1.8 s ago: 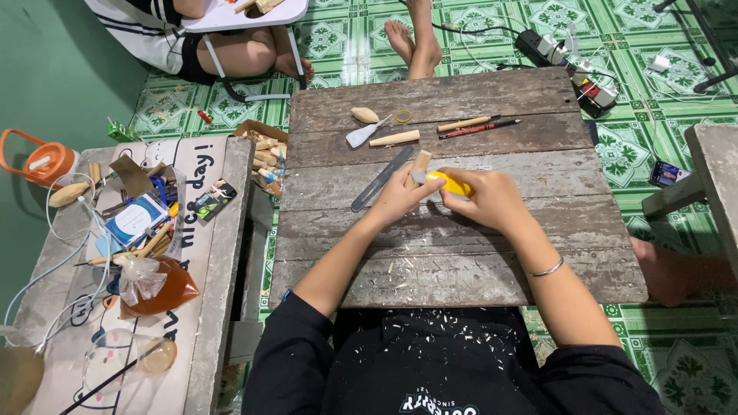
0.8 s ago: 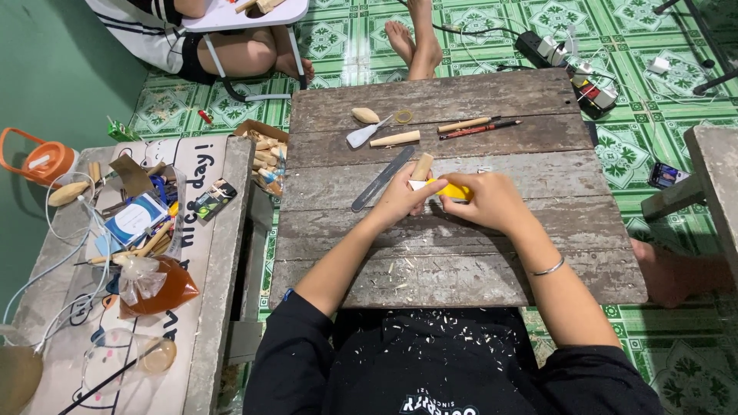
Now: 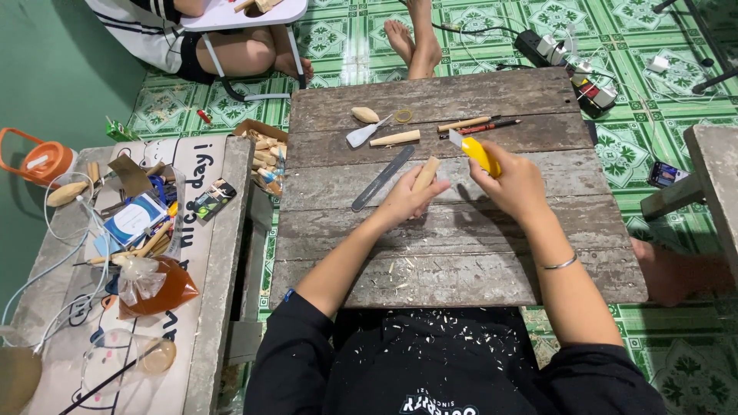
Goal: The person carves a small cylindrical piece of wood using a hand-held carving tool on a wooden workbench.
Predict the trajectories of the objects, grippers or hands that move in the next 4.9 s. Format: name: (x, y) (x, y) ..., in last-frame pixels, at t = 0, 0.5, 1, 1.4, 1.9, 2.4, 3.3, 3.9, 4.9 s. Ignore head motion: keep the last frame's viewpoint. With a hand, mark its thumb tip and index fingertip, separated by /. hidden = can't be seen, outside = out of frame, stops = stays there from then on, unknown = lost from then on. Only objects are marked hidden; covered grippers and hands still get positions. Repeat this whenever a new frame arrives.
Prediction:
yellow utility knife: (477, 153) (443, 187) (446, 181) (449, 175) (448, 180) (447, 185) (446, 184) (449, 173) (448, 175)
left hand: (447, 180)/(434, 183) (418, 158)/(440, 163) (453, 189)/(446, 157) (448, 178)/(438, 150) (452, 194)/(439, 149) (451, 192)/(438, 147) (451, 195)/(440, 168) (451, 177)/(437, 170) (453, 180)/(430, 184)
right hand: (471, 167)/(480, 146) (452, 173)/(463, 193) (463, 166)/(473, 195) (464, 164)/(470, 192) (463, 166)/(474, 193) (462, 169)/(474, 199) (461, 170)/(477, 196) (464, 164)/(467, 195) (465, 165)/(469, 196)

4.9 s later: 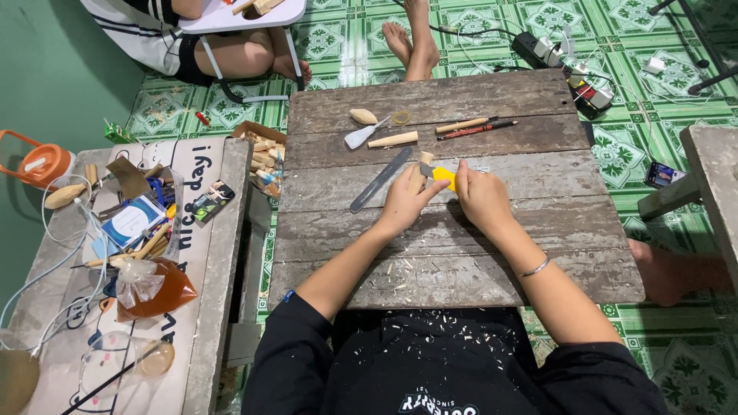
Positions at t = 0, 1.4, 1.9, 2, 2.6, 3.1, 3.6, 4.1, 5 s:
left hand: (450, 181)/(427, 186) (458, 188)/(440, 176) (451, 184)/(434, 161) (449, 189)/(434, 158) (455, 184)/(441, 168) (451, 176)/(434, 164) (435, 182)/(427, 145) (434, 177)/(429, 145) (438, 183)/(428, 150)
right hand: (461, 166)/(466, 197) (457, 166)/(472, 195) (451, 171)/(464, 198) (451, 172)/(466, 199) (457, 166)/(468, 199) (454, 164)/(459, 198) (443, 193)/(440, 176) (439, 192)/(439, 172) (446, 190)/(445, 171)

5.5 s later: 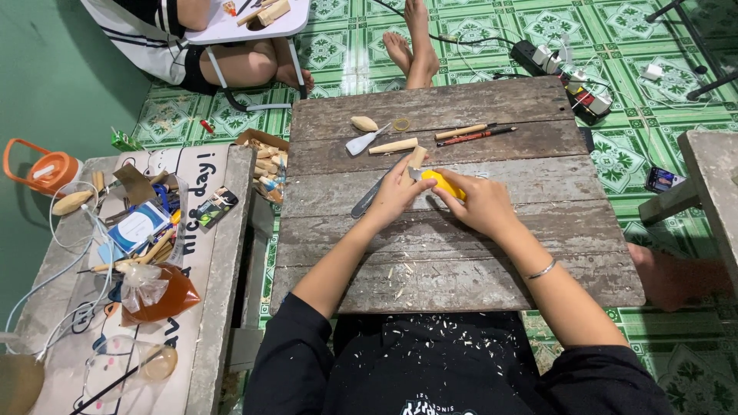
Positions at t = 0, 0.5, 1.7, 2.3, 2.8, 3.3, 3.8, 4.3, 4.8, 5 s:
yellow utility knife: (438, 181) (441, 183) (441, 177) (442, 189) (439, 182) (440, 177) (500, 138) (443, 177) (440, 188) (440, 186)
cylindrical piece of wood: (414, 164) (415, 165) (413, 172) (414, 172) (413, 169) (412, 168) (423, 177) (408, 171) (415, 165) (417, 164)
left hand: (439, 184)/(426, 153) (441, 184)/(426, 153) (439, 177)/(425, 179) (438, 187)/(425, 173) (437, 181)/(422, 184) (440, 174)/(419, 184) (421, 171)/(430, 166) (393, 153)/(417, 146) (434, 185)/(417, 145) (434, 184)/(416, 144)
right hand: (442, 194)/(442, 174) (443, 196)/(442, 175) (445, 191)/(445, 173) (443, 200)/(443, 182) (440, 195)/(439, 175) (437, 189)/(440, 166) (489, 145)/(501, 131) (444, 190)/(447, 171) (441, 199)/(442, 182) (440, 198)/(440, 180)

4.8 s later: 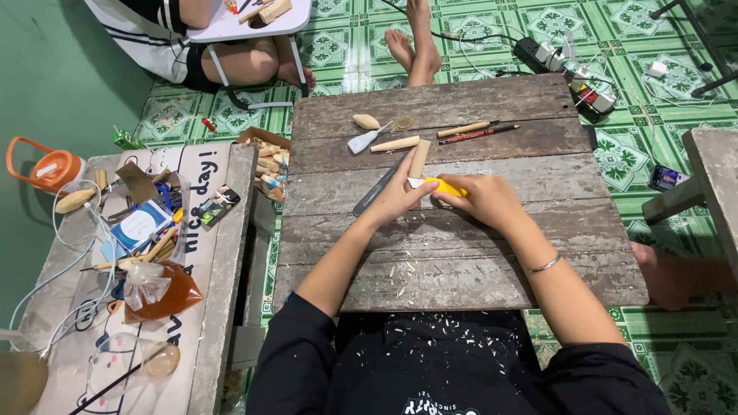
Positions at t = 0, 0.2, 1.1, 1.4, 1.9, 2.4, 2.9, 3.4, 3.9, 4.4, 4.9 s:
yellow utility knife: (442, 186) (442, 184) (441, 179) (440, 179) (482, 141) (447, 184) stops
left hand: (436, 183)/(419, 142) (436, 182)/(418, 142) (440, 175)/(419, 142) (442, 173)/(421, 143) (445, 177)/(428, 153) (430, 181)/(424, 153) (442, 178)/(436, 156) (437, 174)/(426, 163) (448, 183)/(430, 181) (448, 185)/(434, 166) (449, 182)/(430, 176)
right hand: (443, 196)/(444, 179) (442, 195)/(442, 178) (440, 190)/(442, 173) (439, 188)/(442, 173) (475, 152)/(487, 139) (447, 193)/(449, 178) (449, 191)/(450, 175) (445, 189)/(447, 173) (449, 196)/(447, 177) stops

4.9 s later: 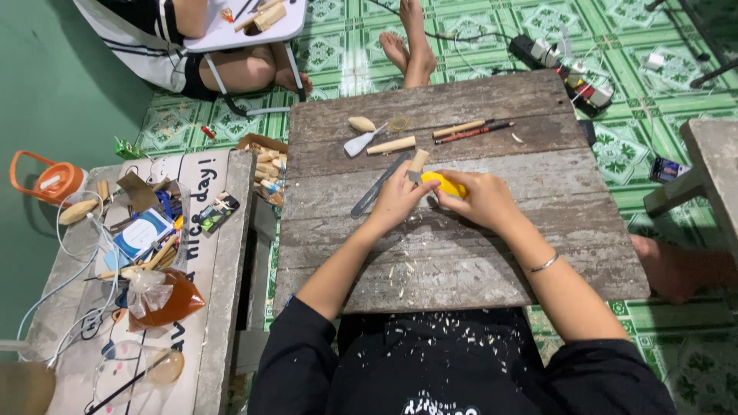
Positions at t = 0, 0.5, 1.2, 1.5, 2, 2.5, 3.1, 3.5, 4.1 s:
left hand: (444, 181)/(425, 175) (445, 182)/(431, 165) (442, 172)/(429, 170) (443, 184)/(429, 155) (439, 173)/(425, 157) (443, 186)/(422, 150) (442, 181)/(416, 150) (441, 183)/(424, 151) (444, 185)/(424, 152)

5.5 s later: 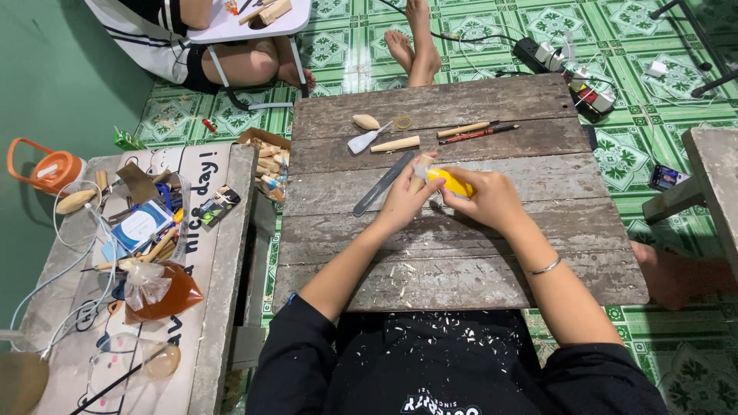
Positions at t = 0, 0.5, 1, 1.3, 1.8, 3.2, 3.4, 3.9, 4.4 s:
left hand: (445, 181)/(435, 152) (446, 178)/(435, 157) (443, 179)/(427, 146) (447, 186)/(433, 142) (446, 184)/(433, 135) (445, 172)/(429, 146) (445, 183)/(430, 139) (441, 177)/(434, 151) (446, 184)/(436, 156)

